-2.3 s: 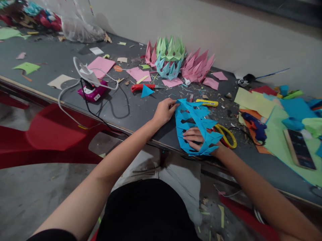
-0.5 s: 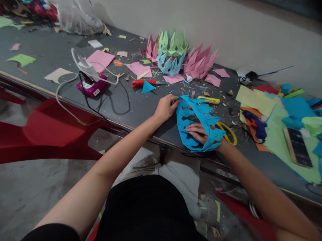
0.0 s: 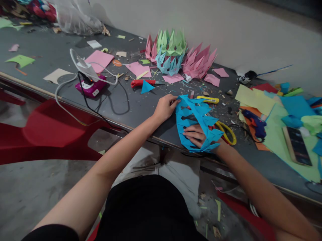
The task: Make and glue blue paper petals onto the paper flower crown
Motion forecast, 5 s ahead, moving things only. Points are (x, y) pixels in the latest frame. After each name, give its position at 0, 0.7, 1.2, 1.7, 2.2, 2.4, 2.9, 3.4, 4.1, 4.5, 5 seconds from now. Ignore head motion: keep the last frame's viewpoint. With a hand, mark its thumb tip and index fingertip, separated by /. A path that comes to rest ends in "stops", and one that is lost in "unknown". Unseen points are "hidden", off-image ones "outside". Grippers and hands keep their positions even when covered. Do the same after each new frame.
left hand: (179, 100)/(179, 104) (179, 100)/(180, 104) (178, 101)/(180, 103) (178, 100)/(180, 103) (177, 101)/(179, 104) (177, 100)/(178, 104) (177, 100)/(178, 103) (177, 100)/(177, 104) (180, 136)/(181, 131) (181, 141)/(182, 131) (181, 141)/(181, 132)
right hand: (188, 137)/(182, 135) (189, 138)/(181, 137) (192, 139)/(182, 136) (191, 137)/(183, 134) (191, 137)/(182, 132) (190, 136)/(182, 131) (189, 136)/(180, 132) (189, 136)/(180, 132) (191, 134)/(182, 129) (191, 133)/(183, 129) (189, 133)/(184, 132)

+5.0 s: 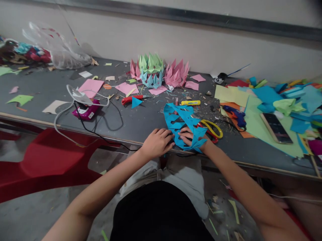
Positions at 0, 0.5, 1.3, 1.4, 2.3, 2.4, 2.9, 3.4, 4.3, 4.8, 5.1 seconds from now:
right hand: (181, 136)/(177, 136) (182, 135)/(177, 136) (181, 135)/(177, 136) (181, 135)/(177, 135) (181, 134)/(176, 134) (181, 134)/(176, 134) (203, 123)/(195, 124) (197, 113)/(196, 123) (216, 95)/(213, 98) (249, 97)/(249, 100) (211, 92)/(209, 92)

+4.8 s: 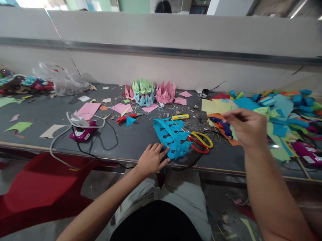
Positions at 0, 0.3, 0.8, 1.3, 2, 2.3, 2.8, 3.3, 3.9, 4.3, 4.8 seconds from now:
bright blue paper crown: (173, 138) (173, 138) (173, 138) (173, 138) (173, 138) (173, 138) (173, 140) (178, 140) (178, 141) (176, 139) (165, 129)
left hand: (170, 160)/(170, 148) (169, 159)/(169, 148) (170, 160)/(169, 148) (170, 160)/(169, 148) (170, 160)/(170, 148) (168, 158)/(170, 150) (171, 126)/(168, 130) (177, 131)/(177, 131) (177, 132)/(177, 133) (173, 131)/(173, 133) (162, 121)/(157, 127)
right hand: (221, 113)/(222, 115) (195, 108)/(194, 108) (178, 114)/(175, 111) (177, 113)/(174, 109) (170, 123)/(169, 124) (170, 120)/(170, 123) (174, 132)/(172, 133) (178, 129)/(175, 127) (182, 128)/(179, 129) (205, 114)/(203, 118) (217, 141)/(214, 143)

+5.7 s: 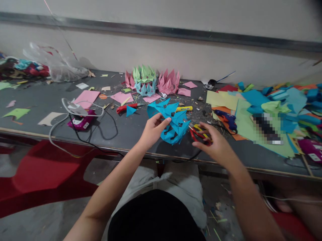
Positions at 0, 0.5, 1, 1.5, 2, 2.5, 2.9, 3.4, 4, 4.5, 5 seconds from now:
bright blue paper crown: (169, 122) (170, 125) (171, 127) (172, 127) (171, 127) (174, 125) (177, 130) (165, 129) (160, 127) stops
left hand: (172, 119)/(168, 124) (164, 135)/(167, 136) (165, 137)/(166, 138) (165, 138)/(167, 137) (175, 145)/(176, 142) (174, 144)/(174, 143) (171, 152)/(172, 152) (133, 122)/(149, 121) (140, 116)/(143, 115) (155, 124)/(153, 121) (157, 134)/(158, 133)
right hand: (192, 141)/(197, 124) (182, 136)/(187, 123) (183, 137)/(188, 126) (185, 137)/(189, 126) (185, 138)/(189, 126) (189, 137)/(194, 127) (193, 134)/(198, 127) (186, 134)/(196, 119) (187, 130)/(184, 119) (172, 139)/(167, 121) (181, 136)/(176, 124)

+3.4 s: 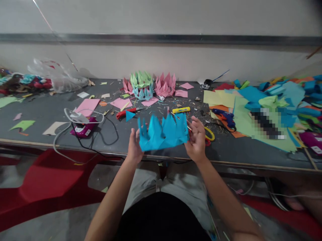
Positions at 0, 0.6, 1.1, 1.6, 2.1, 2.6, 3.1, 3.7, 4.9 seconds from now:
bright blue paper crown: (163, 132) (158, 130) stops
left hand: (132, 127)/(148, 125) (139, 120)/(142, 119) (152, 127)/(151, 125) (155, 137)/(156, 136) (163, 140)/(162, 142) (164, 140)/(160, 144) (163, 141)/(161, 144) (163, 142)/(162, 141) (123, 127)/(126, 128)
right hand: (183, 135)/(192, 120) (185, 131)/(182, 120) (171, 141)/(165, 124) (179, 137)/(174, 126) (171, 142)/(167, 138) (171, 140)/(169, 141) (185, 134)/(181, 135) (186, 141)/(188, 141) (171, 146)/(170, 145)

